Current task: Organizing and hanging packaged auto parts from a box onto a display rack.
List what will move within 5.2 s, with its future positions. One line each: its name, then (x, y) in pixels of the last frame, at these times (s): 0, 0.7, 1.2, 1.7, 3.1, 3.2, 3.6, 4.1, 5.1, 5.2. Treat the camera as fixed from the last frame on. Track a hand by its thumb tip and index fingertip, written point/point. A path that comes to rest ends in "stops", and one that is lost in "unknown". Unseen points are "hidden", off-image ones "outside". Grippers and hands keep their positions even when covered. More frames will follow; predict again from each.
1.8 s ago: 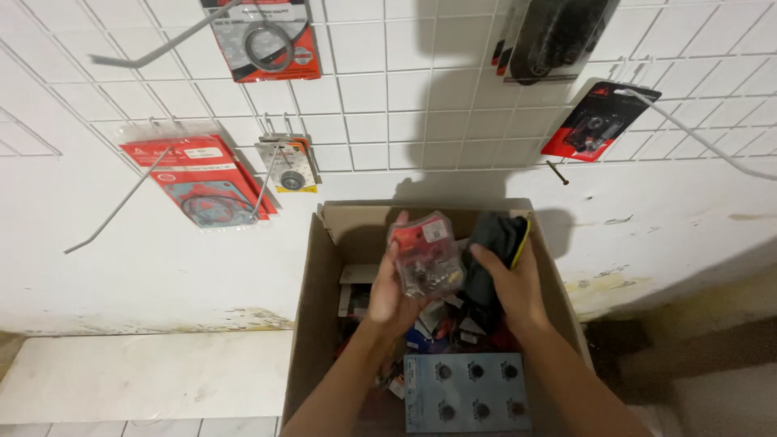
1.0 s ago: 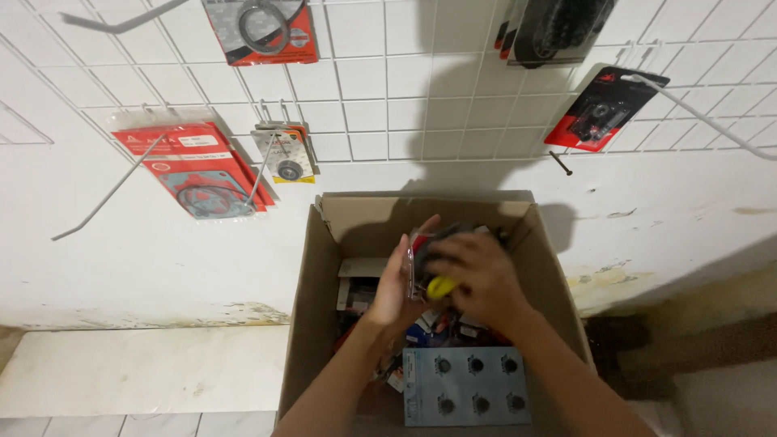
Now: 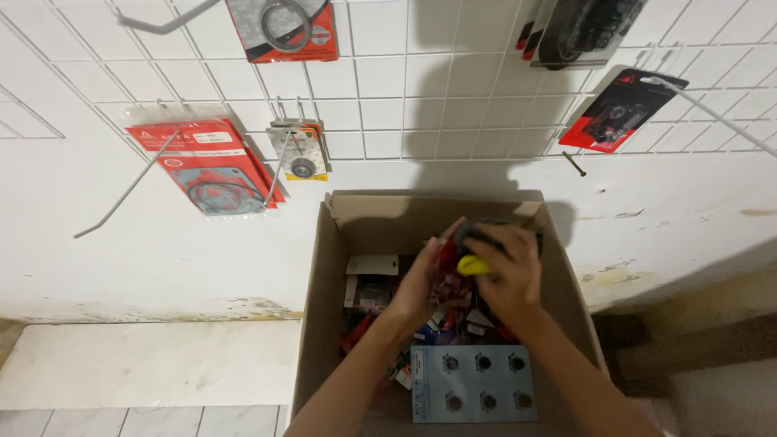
red and clear blister pack of rollers: (452, 272) (439, 259) (408, 242) (451, 325) (456, 172) (453, 173) (459, 181) (451, 184) (455, 162) (457, 157)
gray and yellow cloth: (482, 246) (476, 244) (461, 330) (466, 411) stops
left hand: (434, 233)/(461, 226) (410, 227)/(444, 208) (370, 219)/(410, 213) (419, 297)/(440, 301) (424, 196)/(418, 139) (421, 195)/(413, 140) (429, 199)/(423, 146) (435, 194)/(425, 153) (451, 201)/(424, 148) (454, 207)/(427, 153)
right hand: (472, 250)/(467, 240) (472, 251)/(458, 243) (444, 346)/(436, 308) (485, 326)/(465, 322) (474, 199)/(510, 139) (472, 198)/(507, 137) (477, 204)/(508, 146) (466, 201)/(490, 158) (471, 196)/(500, 154) (471, 206)/(499, 163)

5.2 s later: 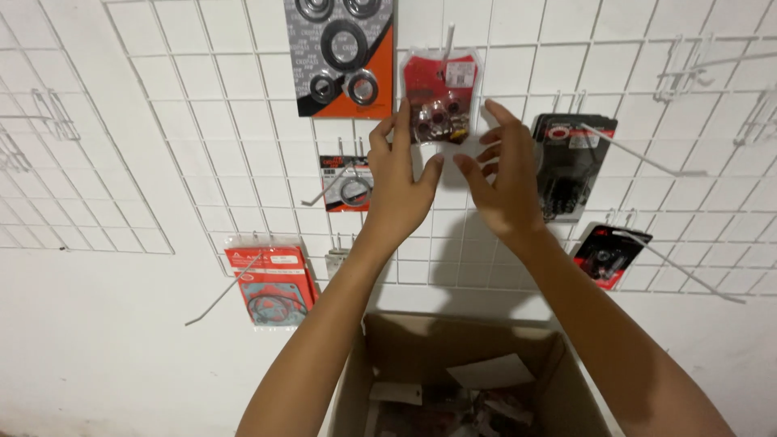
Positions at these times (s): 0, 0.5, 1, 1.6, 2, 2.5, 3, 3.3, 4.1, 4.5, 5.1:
red and clear blister pack of rollers: hidden hidden hidden hidden hidden hidden (447, 261) (443, 259) (427, 250) (435, 255) (440, 257)
gray and yellow cloth: (451, 373) (451, 373) (451, 373) (457, 330) (466, 264) (469, 266) (481, 241) (449, 282) (457, 264) (463, 258) (460, 271)
left hand: (439, 156)/(406, 94) (443, 208)/(416, 154) (433, 221)/(422, 199) (436, 289)/(427, 277) (410, 290)/(409, 285) (406, 270)/(411, 263) (430, 226)/(422, 230) (423, 226)/(458, 244) (420, 211)/(455, 220) (431, 206)/(450, 213) (448, 225)/(472, 235)
right hand: (458, 155)/(490, 103) (459, 265)/(463, 224) (447, 284)/(441, 260) (458, 349)/(451, 325) (484, 279)/(472, 249) (489, 271)/(476, 248) (499, 242)/(485, 208) (456, 271)/(436, 268) (463, 259)/(445, 252) (486, 244)/(461, 237) (476, 259)/(444, 251)

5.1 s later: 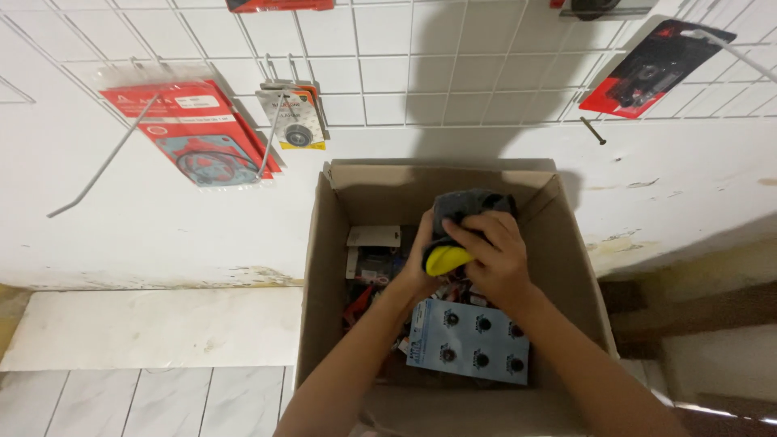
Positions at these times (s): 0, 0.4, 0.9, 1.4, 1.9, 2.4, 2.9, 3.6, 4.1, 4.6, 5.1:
red and clear blister pack of rollers: (436, 232) (440, 234) (444, 236) (443, 234) (441, 232) hidden hidden hidden hidden (440, 221) (425, 215)
gray and yellow cloth: (458, 229) (454, 235) (482, 209) (454, 238) (472, 218) (455, 241) (451, 240) (461, 233) (465, 231) (454, 251) (462, 246)
left hand: (444, 199)/(468, 214) (426, 201)/(460, 211) (431, 188)/(461, 195) (430, 197)/(459, 199) (427, 203)/(458, 196) (437, 203)/(448, 188) (433, 198)/(456, 196) (437, 186)/(447, 198) (435, 193)/(458, 209) (425, 198)/(448, 205) (380, 180)/(437, 175)
right hand: (472, 232)/(441, 222) (464, 238)/(437, 233) (499, 206)/(473, 195) (458, 236)/(443, 226) (485, 218)/(468, 195) (463, 240)/(447, 217) (458, 238)/(439, 226) (460, 239)/(449, 238) (459, 234)/(448, 233) (446, 258)/(436, 255) (447, 261)/(440, 260)

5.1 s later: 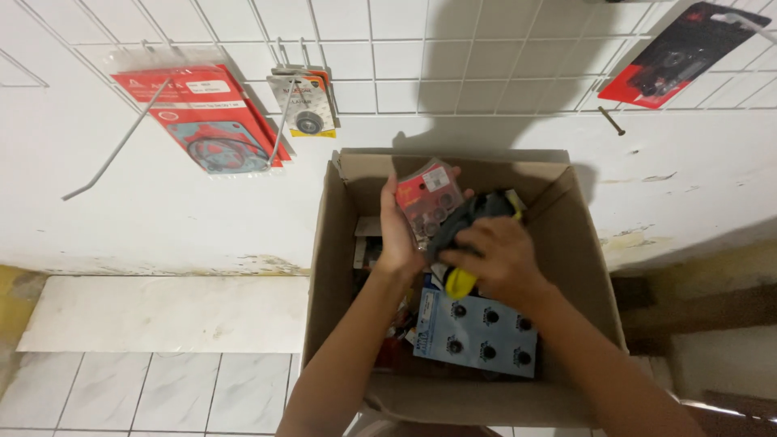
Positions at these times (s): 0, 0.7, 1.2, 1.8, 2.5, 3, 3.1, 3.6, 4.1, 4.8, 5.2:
red and clear blister pack of rollers: (431, 204) (438, 214) (449, 221) (444, 225) (441, 226) (435, 225) (434, 225) (435, 221) hidden hidden hidden
gray and yellow cloth: (467, 237) (470, 238) (474, 232) (473, 213) (472, 221) (457, 233) (466, 222) (475, 209) (451, 233) (458, 219) (459, 217)
left hand: (386, 167)/(444, 163) (414, 160)/(453, 180) (437, 184)/(469, 204) (436, 165)/(443, 181) (439, 179)/(456, 192) (435, 191)/(460, 203) (431, 180)/(451, 192) (430, 180)/(449, 194) (439, 191)/(461, 203) (438, 179)/(461, 195) (438, 177)/(457, 197)
right hand: (452, 252)/(444, 250) (447, 261)/(443, 258) (458, 240)/(445, 240) (477, 233)/(465, 195) (496, 224)/(466, 204) (472, 242)/(438, 239) (488, 231)/(454, 221) (492, 217)/(462, 210) (468, 240)/(434, 240) (479, 226)/(446, 219) (474, 222)/(447, 218)

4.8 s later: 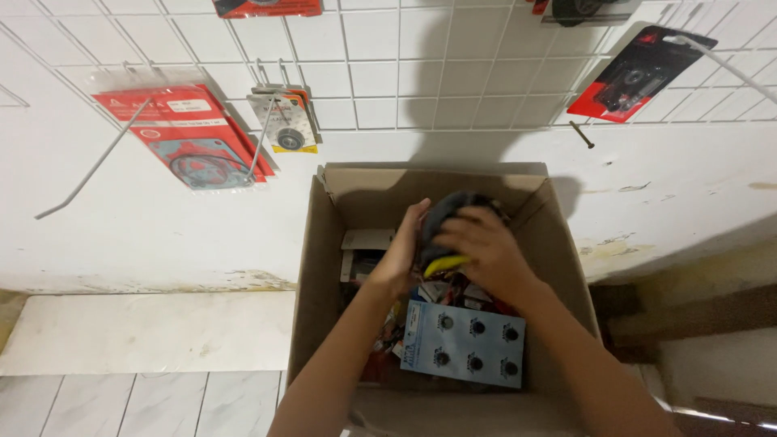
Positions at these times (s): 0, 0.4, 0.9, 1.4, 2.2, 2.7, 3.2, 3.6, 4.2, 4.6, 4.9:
red and clear blister pack of rollers: hidden hidden hidden (418, 239) (423, 240) (426, 223) (414, 210) (409, 213) (406, 212) (404, 216) (411, 216)
gray and yellow cloth: (448, 233) (449, 231) (442, 237) (452, 226) (461, 218) (489, 212) (446, 232) (443, 236) (440, 232) (433, 249) (445, 238)
left hand: (427, 194)/(450, 209) (427, 193)/(447, 212) (420, 198)/(439, 209) (412, 202)/(433, 213) (420, 195)/(439, 206) (407, 178)/(425, 175) (386, 169)/(419, 172) (386, 186)/(417, 191) (385, 189)/(414, 194) (380, 183)/(409, 188) (390, 182)/(421, 185)
right hand: (468, 239)/(435, 234) (464, 236)/(437, 232) (453, 237)/(430, 240) (462, 228)/(440, 227) (459, 226)/(448, 214) (491, 212)/(495, 190) (464, 242)/(447, 220) (465, 240)/(439, 224) (463, 242)/(440, 223) (452, 253)/(425, 236) (470, 247)/(441, 224)

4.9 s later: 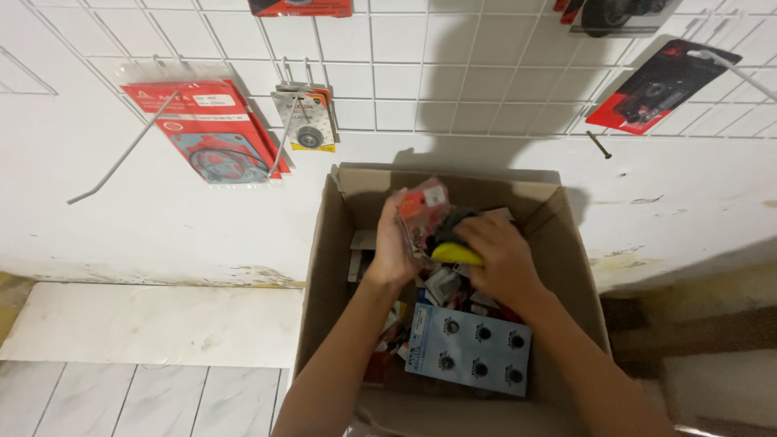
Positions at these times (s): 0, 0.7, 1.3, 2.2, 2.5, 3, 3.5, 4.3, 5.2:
red and clear blister pack of rollers: (424, 216) (439, 236) (417, 221) (445, 237) (445, 236) hidden hidden hidden (447, 240)
gray and yellow cloth: (456, 239) (474, 217) (446, 251) (476, 226) (483, 216) (454, 239) (450, 239) (464, 230) (481, 218)
left hand: (405, 181)/(434, 186) (439, 190)/(445, 204) (379, 185)/(431, 188) (431, 183)/(451, 202) (437, 198)/(456, 213) (435, 203)/(450, 211) (437, 206)/(459, 219) (451, 209)/(466, 213) (440, 190)/(454, 201)
right hand: (481, 250)/(454, 226) (480, 222)/(465, 207) (445, 261)/(429, 251) (486, 225)/(472, 215) (497, 215)/(474, 206) (474, 242)/(445, 231) (459, 242)/(441, 232) (468, 237)/(449, 224) (492, 225)/(472, 211)

